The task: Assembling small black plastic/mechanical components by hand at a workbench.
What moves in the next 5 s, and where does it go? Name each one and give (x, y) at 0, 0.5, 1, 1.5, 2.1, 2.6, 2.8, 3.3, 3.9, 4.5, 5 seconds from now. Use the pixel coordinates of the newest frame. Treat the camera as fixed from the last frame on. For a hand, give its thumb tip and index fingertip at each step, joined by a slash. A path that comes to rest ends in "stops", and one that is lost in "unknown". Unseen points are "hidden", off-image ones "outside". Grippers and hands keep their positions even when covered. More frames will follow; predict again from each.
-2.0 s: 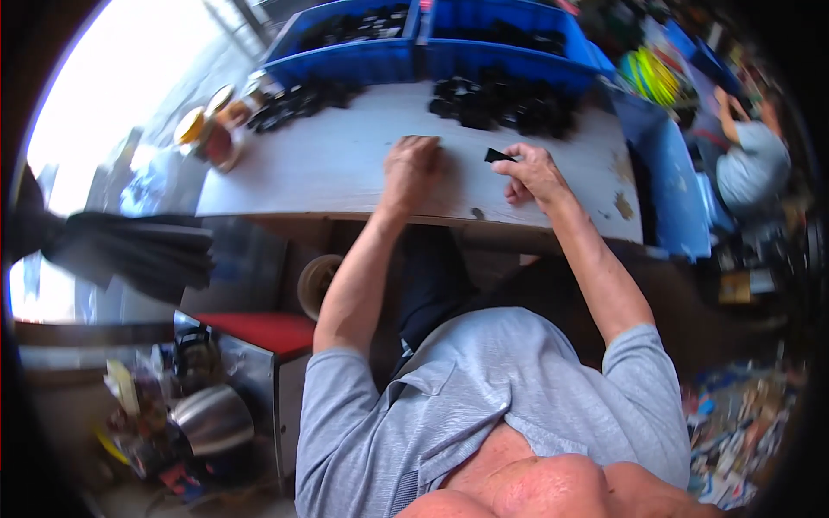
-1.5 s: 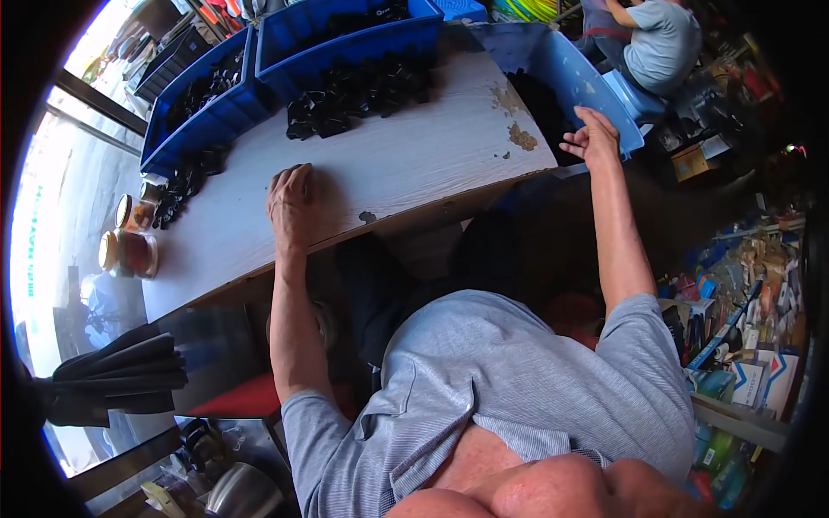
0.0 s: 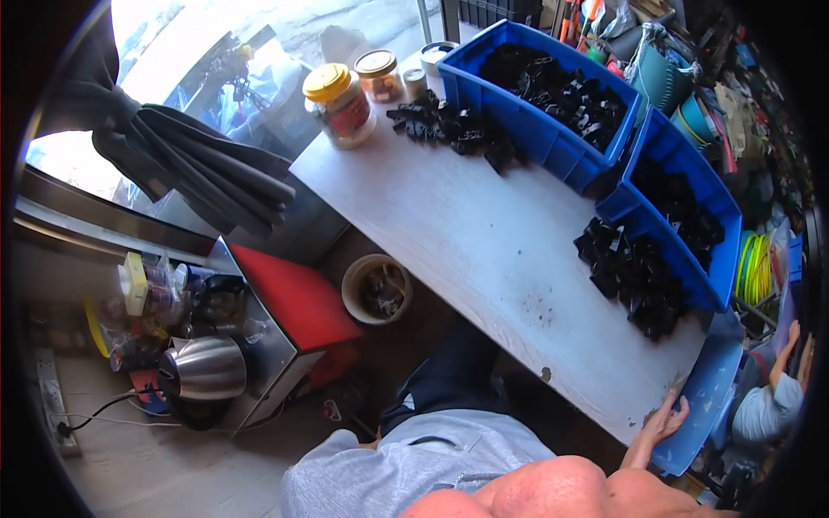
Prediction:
pile of small black plastic parts: (451, 129) (451, 129) (451, 129) (475, 130) (488, 155) (479, 157) stops
small black plastic insert: hidden hidden hidden hidden (434, 97) (426, 97) (431, 97) (531, 239) (541, 255) (554, 285) (556, 283)
left hand: (423, 367)/(417, 364) (400, 384)/(396, 379) (457, 157)/(438, 124) (455, 116)/(440, 95) (454, 132)/(448, 112) (428, 93)/(419, 90) (430, 97)/(424, 92) (514, 257)/(529, 246) (527, 244)/(548, 235) (537, 280)/(554, 271) (541, 280)/(555, 269)
right hand: (676, 391)/(683, 396) (683, 388)/(686, 389) (681, 389)/(684, 390) (679, 396)/(680, 397) (679, 397)/(679, 398) (678, 394)/(679, 396) (678, 394)/(679, 396) (679, 391)/(679, 393) (693, 390)/(695, 391) (606, 296)/(620, 280) (602, 276)/(610, 266)

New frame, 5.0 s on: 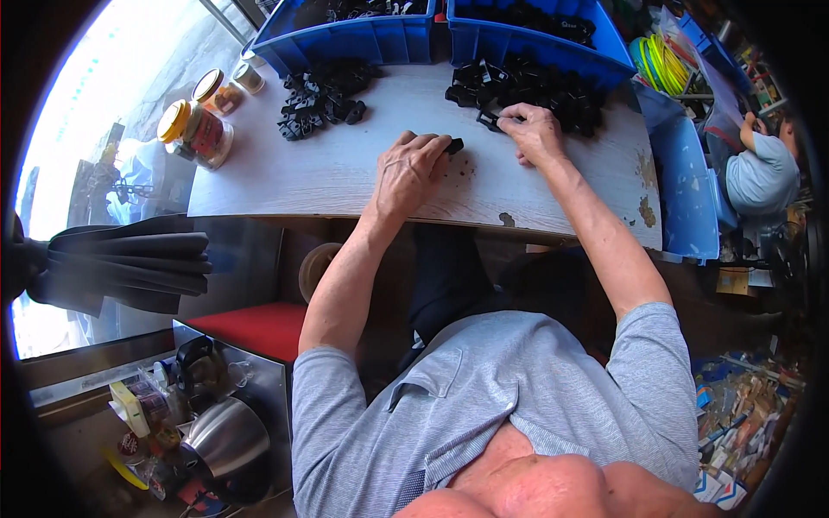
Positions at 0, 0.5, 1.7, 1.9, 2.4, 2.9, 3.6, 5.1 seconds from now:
small black plastic insert: (453, 146) (455, 136) (494, 139) (492, 140) hidden hidden hidden hidden
black plastic clip housing: (491, 120) (486, 127) (502, 138) (499, 140) (567, 140) hidden hidden hidden
small black plastic insert: hidden hidden hidden hidden hidden (426, 124) (442, 139) (523, 155)
black plastic clip housing: hidden hidden hidden hidden hidden hidden (538, 119) (531, 157)
left hand: (442, 156)/(447, 138) (442, 144)/(449, 127) (474, 151)/(494, 133) (470, 156)/(493, 134) (360, 118)/(353, 104) (418, 137)/(420, 123) (437, 145)/(434, 134) (506, 169)/(527, 148)
right hand: (499, 121)/(502, 111) (492, 139)/(498, 124) (497, 151)/(492, 135) (496, 149)/(493, 135) (562, 142)/(566, 138) (585, 128)/(587, 129) (537, 127)/(540, 128) (522, 167)/(520, 153)

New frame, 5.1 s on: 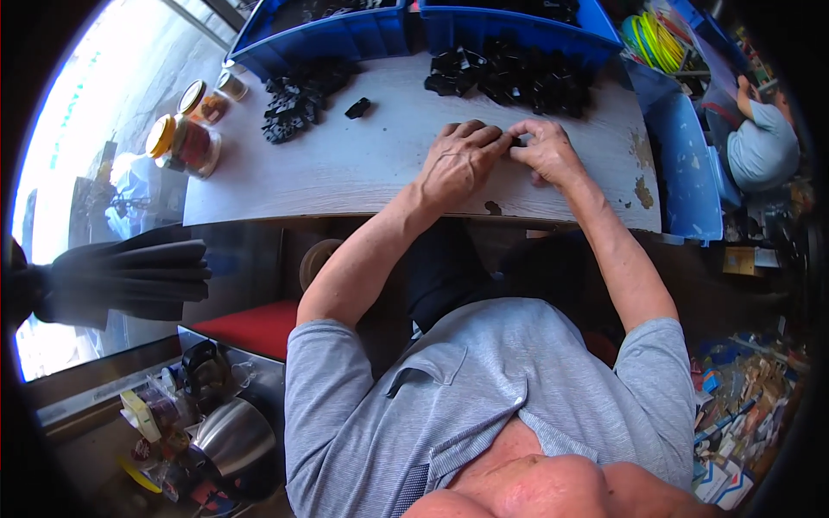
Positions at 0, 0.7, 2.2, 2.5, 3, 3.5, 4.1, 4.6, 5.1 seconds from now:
black plastic clip housing: (519, 141) (637, 135) hidden hidden hidden hidden hidden hidden hidden
small black plastic insert: (358, 107) (372, 106) (531, 153) (527, 152) (533, 154) hidden hidden hidden hidden
black plastic clip housing: hidden hidden (545, 153) (541, 151) (543, 153) (534, 146) (633, 144) hidden hidden
left hand: (493, 155)/(514, 133) (383, 119)/(382, 108) (516, 151)/(534, 139) (515, 153)/(529, 140) (513, 166)/(536, 144) (425, 112)/(432, 93) (312, 108)/(316, 91) (419, 138)/(428, 115) (412, 125)/(404, 114)
right hand: (511, 152)/(508, 138) (623, 125)/(627, 125) (535, 159)/(534, 149) (532, 160)/(531, 148) (537, 163)/(530, 149) (536, 158)/(539, 147) (634, 138)/(636, 140) (555, 120)/(564, 113) (545, 116)/(556, 108)

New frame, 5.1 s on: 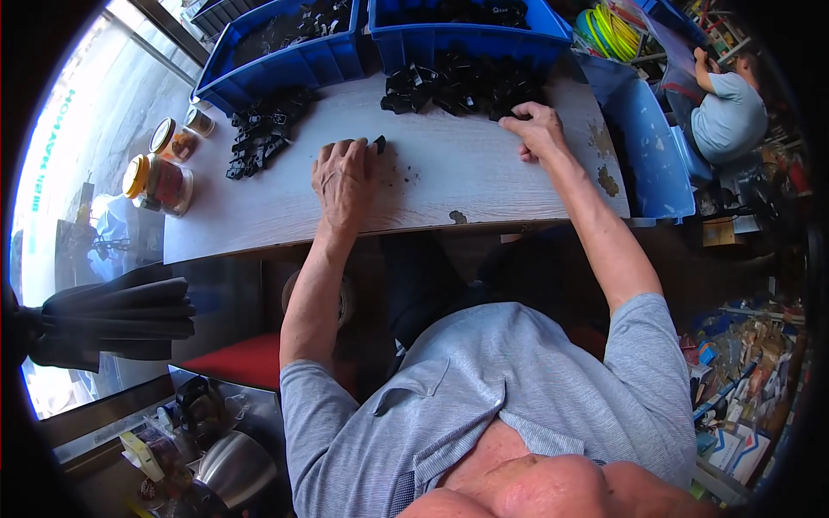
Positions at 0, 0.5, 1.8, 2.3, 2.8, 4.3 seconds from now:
small black plastic insert: (380, 144) (390, 153) (390, 153) (390, 153) (390, 153) (473, 158)
black plastic clip housing: (517, 115) (500, 134) (485, 142) (484, 142) (492, 142) (488, 155)
black plastic clip housing: hidden (490, 127) (469, 133) (468, 131) (471, 128) (475, 134)
left hand: (372, 147)/(364, 137) (458, 157)/(466, 131) (460, 133)/(457, 124) (461, 133)/(457, 128) (460, 134)/(462, 123) (463, 165)/(478, 147)
right hand: (502, 121)/(512, 112) (503, 140)/(510, 135) (495, 150)/(501, 150) (491, 147)/(498, 149) (492, 145)/(497, 146) (482, 165)/(475, 150)

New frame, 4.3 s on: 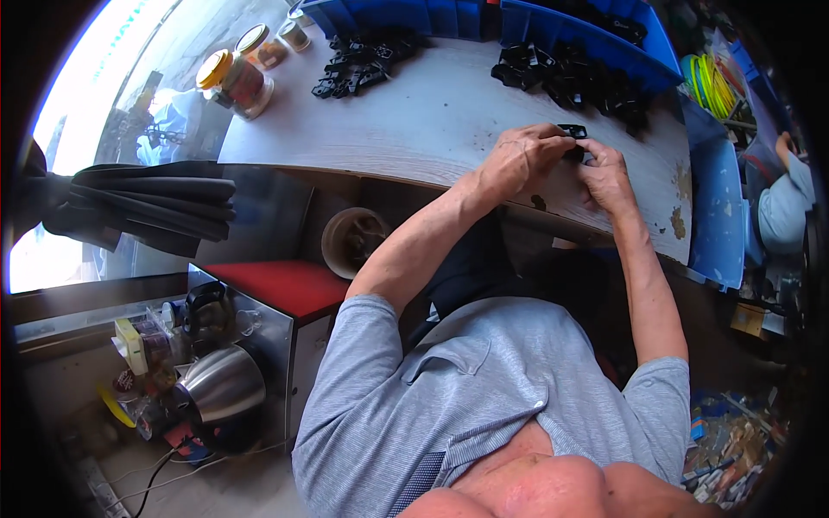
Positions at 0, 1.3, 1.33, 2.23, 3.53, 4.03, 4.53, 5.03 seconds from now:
black plastic clip housing: (579, 155) (672, 156) (677, 163) hidden hidden hidden hidden hidden
black plastic clip housing: (573, 131) (573, 131) (573, 131) (562, 128) (562, 145) (619, 140) hidden hidden
small black plastic insert: hidden hidden hidden (442, 86) (555, 143) hidden hidden hidden
left hand: (555, 155)/(575, 144) (387, 89)/(390, 69) (387, 88)/(391, 68) (445, 91)/(446, 76) (535, 151)/(560, 135) (383, 77)/(372, 60) (434, 105)/(442, 88) (454, 105)/(461, 83)
right hand: (571, 162)/(568, 146) (661, 158)/(665, 157) (671, 161)/(676, 161) (572, 146)/(579, 133) (558, 154)/(556, 140) (622, 150)/(624, 147) (610, 135)/(615, 134) (570, 110)/(585, 104)

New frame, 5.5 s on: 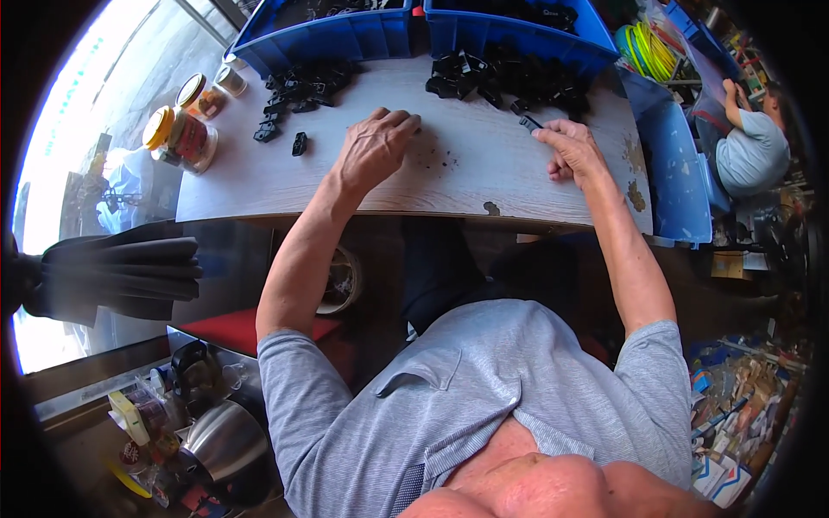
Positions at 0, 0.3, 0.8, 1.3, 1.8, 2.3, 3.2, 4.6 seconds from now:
small black plastic insert: (416, 128) (407, 126) (459, 140) (506, 158) (509, 159) (506, 159) hidden hidden
black plastic clip housing: (531, 124) (528, 136) (500, 155) (516, 156) (518, 158) (514, 158) hidden hidden
small black plastic insert: (299, 144) (299, 144) (299, 144) (299, 144) (299, 144) (299, 144) (372, 132) (457, 149)
left hand: (403, 139)/(417, 121) (400, 132)/(400, 120) (453, 151)/(459, 133) (492, 156)/(508, 147) (491, 166)/(514, 149) (477, 173)/(504, 149) (348, 150)/(359, 126) (451, 153)/(447, 143)
right hand: (534, 130)/(539, 131) (531, 144)/(538, 140) (508, 167)/(509, 153) (512, 169)/(508, 152) (514, 169)/(509, 153) (511, 169)/(508, 154) (579, 118)/(583, 122) (566, 152)/(559, 123)

